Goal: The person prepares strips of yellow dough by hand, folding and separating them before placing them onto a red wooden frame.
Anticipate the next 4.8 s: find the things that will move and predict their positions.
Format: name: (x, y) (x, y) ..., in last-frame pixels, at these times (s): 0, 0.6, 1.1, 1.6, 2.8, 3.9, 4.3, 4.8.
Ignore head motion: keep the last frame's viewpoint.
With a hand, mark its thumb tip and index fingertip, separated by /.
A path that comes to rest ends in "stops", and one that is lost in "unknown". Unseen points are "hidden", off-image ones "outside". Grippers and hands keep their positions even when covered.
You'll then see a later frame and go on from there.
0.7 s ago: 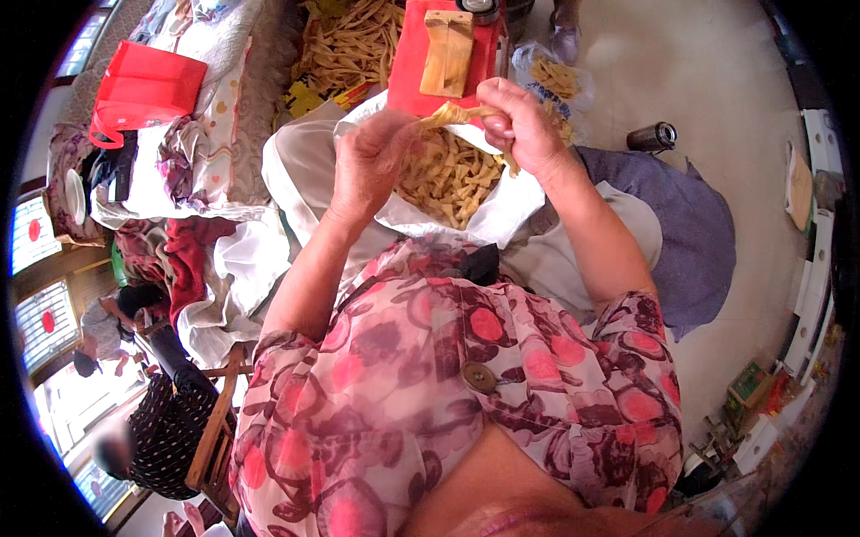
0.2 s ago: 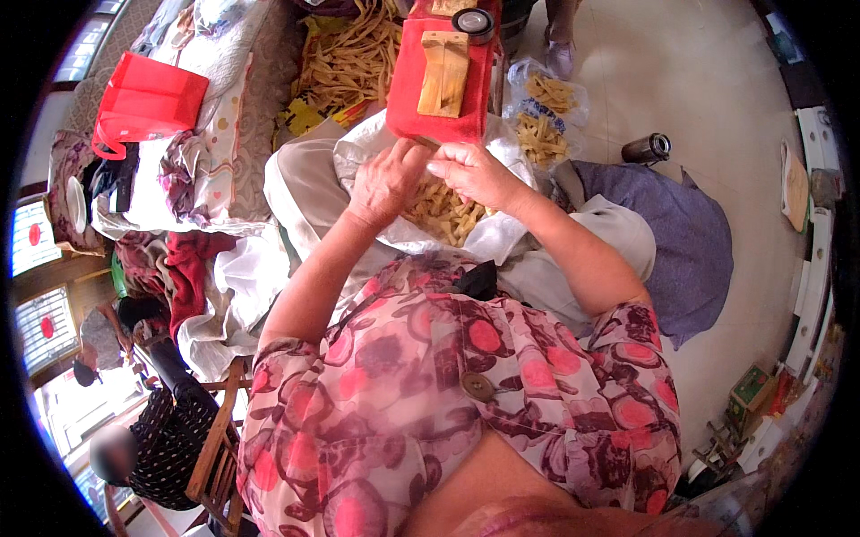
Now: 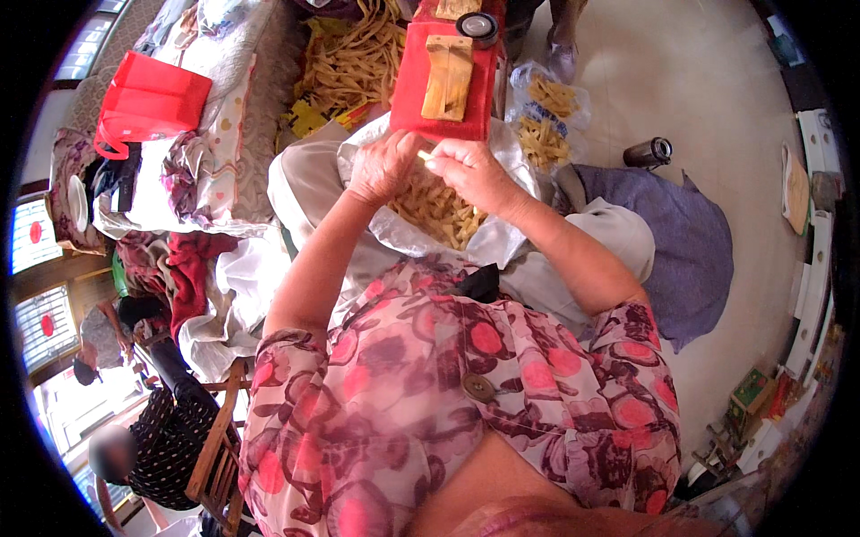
yellow dough strip: (425, 156) (446, 94) (442, 101) (448, 120) (439, 91) (431, 208) hidden hidden
left hand: (409, 157)/(414, 140) (426, 95)/(427, 99) (428, 103)/(415, 102) (434, 136)/(465, 146) (429, 92)/(429, 95) (430, 210)/(435, 184) (477, 206)/(482, 185) (414, 224)/(409, 199)
right hand: (430, 163)/(435, 173) (464, 92)/(466, 105) (466, 100)/(476, 103) (454, 115)/(443, 115) (461, 91)/(461, 95) (517, 102)/(516, 104) (504, 109)/(506, 112) (501, 121)/(502, 124)

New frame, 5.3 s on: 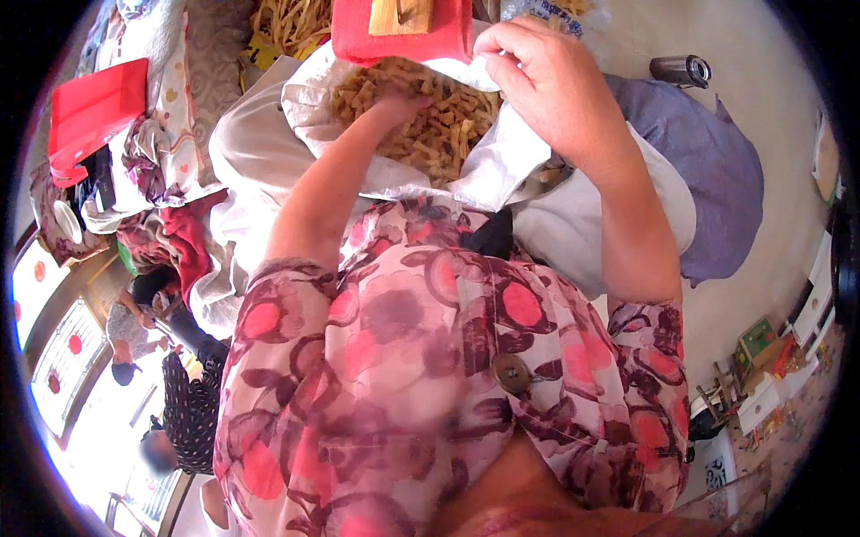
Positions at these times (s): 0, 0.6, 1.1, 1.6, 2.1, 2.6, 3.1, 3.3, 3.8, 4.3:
blue-purple cloth with pale lining: (715, 168) (715, 168) (715, 168) (655, 188) (675, 202) (693, 219) stops
clear plastic bag of yellow strips with red and green print: hidden hidden hidden hidden (589, 175) (589, 175) (606, 161) (610, 170) (665, 215) (650, 186)
left hand: (427, 94)/(404, 79) (445, 176)/(444, 155) (437, 157)/(440, 136) (439, 154)/(449, 139) (446, 164)/(448, 153) (454, 162)/(449, 156) (451, 157)/(451, 148) (508, 107)/(519, 101) (639, 191)/(653, 187) (667, 152)/(687, 157)
right hand: (493, 58)/(495, 52) (521, 43)/(523, 39) (689, 150)/(686, 148) (552, 155)/(543, 157) (649, 183)/(642, 182) (701, 194)/(706, 191) (591, 156)/(596, 150) (615, 155)/(612, 160) (713, 201)/(703, 208) (600, 169)/(601, 162)

